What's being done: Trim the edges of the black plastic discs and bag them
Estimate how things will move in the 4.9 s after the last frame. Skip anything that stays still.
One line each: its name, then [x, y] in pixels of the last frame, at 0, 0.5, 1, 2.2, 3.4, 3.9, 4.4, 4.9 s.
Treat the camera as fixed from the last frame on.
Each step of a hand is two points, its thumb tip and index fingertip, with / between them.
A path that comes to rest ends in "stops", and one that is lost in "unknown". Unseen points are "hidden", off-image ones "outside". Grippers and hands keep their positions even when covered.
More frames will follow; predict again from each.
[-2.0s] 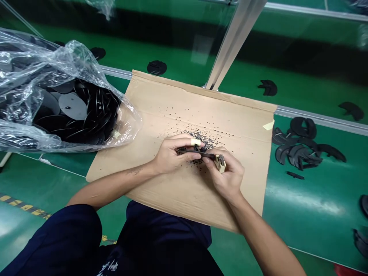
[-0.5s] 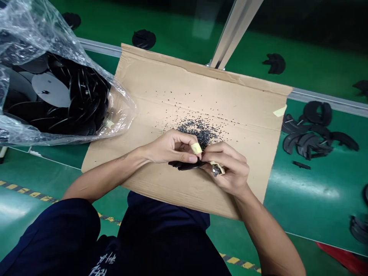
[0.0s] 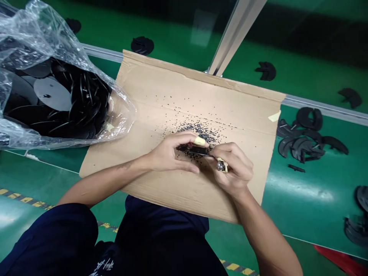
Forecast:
yellow-handled cutters: [221, 165] [221, 148] [216, 153] [218, 147] [213, 155] [213, 156] [219, 150] [223, 145]
black plastic disc: [193, 150] [189, 141] [191, 148] [190, 139] [196, 153] [195, 154] [198, 157] [191, 123]
left hand: [202, 164]/[207, 150] [197, 142]/[203, 134] [197, 147]/[206, 141] [197, 141]/[194, 130] [194, 148]/[200, 146] [195, 151]/[200, 150] [199, 158]/[202, 154] [188, 123]/[188, 114]
right hand: [204, 156]/[204, 156] [208, 153]/[215, 137] [210, 152]/[209, 138] [212, 147]/[213, 135] [210, 152]/[208, 140] [211, 152]/[208, 141] [213, 149]/[210, 138] [221, 144]/[222, 132]

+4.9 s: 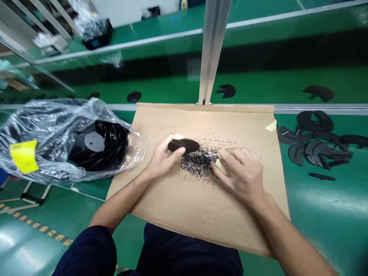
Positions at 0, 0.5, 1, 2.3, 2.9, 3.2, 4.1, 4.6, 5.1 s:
yellow-handled cutters: [217, 160] [218, 164] [215, 165] [223, 166] [228, 160] [225, 159] [218, 165] [215, 172] [213, 179]
black plastic disc: [184, 146] [175, 96] [166, 96] stops
black plastic disc: hidden hidden hidden hidden [198, 164] [206, 170] [194, 167] [193, 168] [194, 171]
small black plastic disc: hidden hidden hidden hidden [199, 152] [194, 158] [120, 161] stops
black crescent plastic piece: [227, 90] [227, 90] hidden [207, 156] [204, 161] [209, 172] [204, 171] hidden hidden
left hand: [182, 146]/[182, 139] [164, 96]/[171, 93] [238, 100]/[239, 97] [109, 131]/[110, 125] [187, 162]/[196, 158] [186, 160]/[195, 165] [195, 165]/[197, 155] [197, 172]/[201, 163] [194, 174]/[200, 163]
right hand: [216, 160]/[212, 149] [218, 160]/[215, 152] [214, 165]/[213, 157] [207, 164]/[209, 161] [208, 161]/[213, 160] [209, 163]/[213, 163] [201, 167]/[205, 165] [202, 169]/[205, 167] [203, 173]/[201, 174]

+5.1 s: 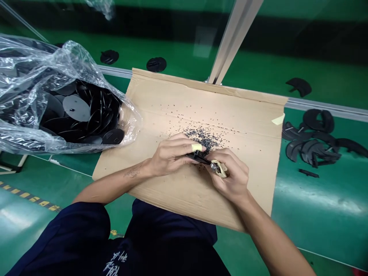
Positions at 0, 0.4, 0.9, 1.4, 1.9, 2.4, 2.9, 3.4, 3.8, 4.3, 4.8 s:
yellow-handled cutters: [217, 168] [217, 167] [214, 168] [213, 172] [215, 174] [219, 168] [215, 173] [218, 168] [215, 181] [229, 164] [215, 159]
black plastic disc: [198, 157] [197, 159] [196, 161] [190, 165] [192, 166] [194, 162] [191, 174] [190, 172] [186, 180] [192, 153] [192, 155]
left hand: [199, 160]/[207, 150] [198, 163]/[206, 153] [198, 165]/[206, 154] [201, 168]/[201, 160] [203, 171]/[201, 163] [191, 158]/[203, 156] [199, 172]/[198, 168] [198, 167]/[197, 165] [198, 175]/[197, 173] [201, 160]/[204, 149] [198, 159]/[203, 147]
right hand: [207, 160]/[206, 161] [205, 162]/[205, 163] [204, 162]/[203, 162] [204, 165]/[202, 164] [204, 166]/[202, 166] [205, 162]/[204, 163] [199, 169]/[200, 168] [196, 169]/[198, 166] [197, 174]/[197, 175] [211, 156]/[211, 152] [212, 153]/[209, 150]

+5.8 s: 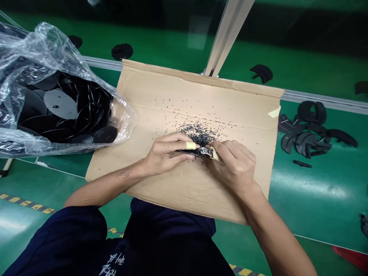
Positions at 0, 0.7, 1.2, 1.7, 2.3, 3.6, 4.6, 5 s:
yellow-handled cutters: [210, 153] [210, 148] [213, 158] [216, 149] [214, 154] [219, 145] [228, 152] [242, 150]
black plastic disc: [190, 152] [190, 150] [193, 147] [196, 149] [197, 156] [184, 135] [161, 59] [161, 59]
black crescent plastic piece: [262, 73] [262, 73] [262, 73] [262, 73] [262, 73] [262, 73] [262, 73] [359, 65]
left hand: [195, 158]/[202, 146] [195, 153]/[200, 145] [190, 147]/[196, 143] [190, 149]/[198, 142] [189, 151]/[202, 149] [186, 136]/[188, 135] [247, 84]/[238, 85] [265, 66]/[265, 72]
right hand: [212, 146]/[210, 145] [215, 144]/[209, 140] [207, 152]/[203, 151] [219, 145]/[209, 140] [218, 145]/[210, 143] [223, 144]/[216, 138] [234, 149]/[231, 147] [249, 149]/[244, 140]

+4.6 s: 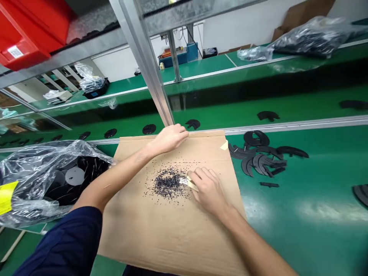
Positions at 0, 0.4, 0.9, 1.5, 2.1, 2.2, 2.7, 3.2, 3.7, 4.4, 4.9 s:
yellow-handled cutters: [189, 183] [194, 178] [180, 189] [166, 179] [171, 182] [169, 183] [172, 186] [170, 194] [168, 196] [168, 196] [170, 190]
small black plastic disc: hidden hidden hidden [117, 183] [144, 185] [146, 187] [147, 185] [146, 189] [146, 193] [146, 190] [144, 190]
black crescent plastic piece: [193, 123] [199, 126] [168, 185] [155, 185] [159, 190] [159, 190] [160, 187] hidden hidden hidden hidden
left hand: [185, 135]/[183, 135] [189, 125]/[193, 126] [124, 180]/[125, 182] [125, 181]/[128, 170] [155, 185]/[157, 171] [156, 184]/[158, 172] [157, 187]/[159, 185] [153, 195]/[157, 182] [152, 196]/[154, 189] [154, 199]/[156, 187] [155, 196]/[156, 185]
right hand: [193, 180]/[189, 178] [200, 176]/[193, 170] [172, 188]/[171, 186] [152, 181]/[162, 180] [156, 187]/[164, 187] [155, 187]/[163, 185] [158, 189]/[164, 184] [162, 192]/[159, 190] [162, 195]/[158, 194] [159, 195]/[158, 194] [168, 188]/[165, 185]

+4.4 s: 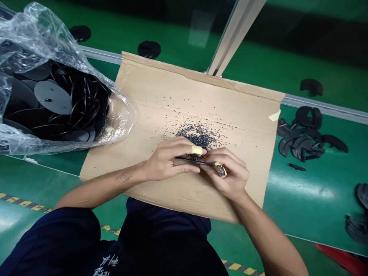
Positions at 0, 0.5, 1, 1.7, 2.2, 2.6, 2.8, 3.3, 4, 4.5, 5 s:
yellow-handled cutters: [220, 169] [210, 158] [210, 158] [209, 154] [211, 165] [233, 159] [212, 159] [212, 160] [212, 161] [220, 147] [211, 152]
small black plastic disc: [193, 157] [189, 156] [190, 158] [190, 156] [195, 153] [195, 155] [197, 160] [199, 163] [200, 163] [195, 142] [199, 58]
left hand: [201, 170]/[203, 154] [198, 164]/[202, 152] [198, 163]/[202, 155] [197, 159]/[201, 152] [192, 151]/[196, 148] [187, 150]/[202, 149] [191, 156]/[202, 153] [194, 159]/[202, 156] [196, 163]/[202, 157] [193, 140]/[198, 134] [197, 49]/[196, 52]
right hand: [202, 164]/[204, 163] [207, 155]/[203, 150] [209, 153]/[205, 150] [212, 150]/[206, 148] [206, 156]/[203, 155] [215, 154]/[212, 153] [212, 153]/[206, 149] [211, 155]/[206, 149] [210, 154]/[206, 153] [220, 148]/[215, 143] [215, 153]/[213, 150]

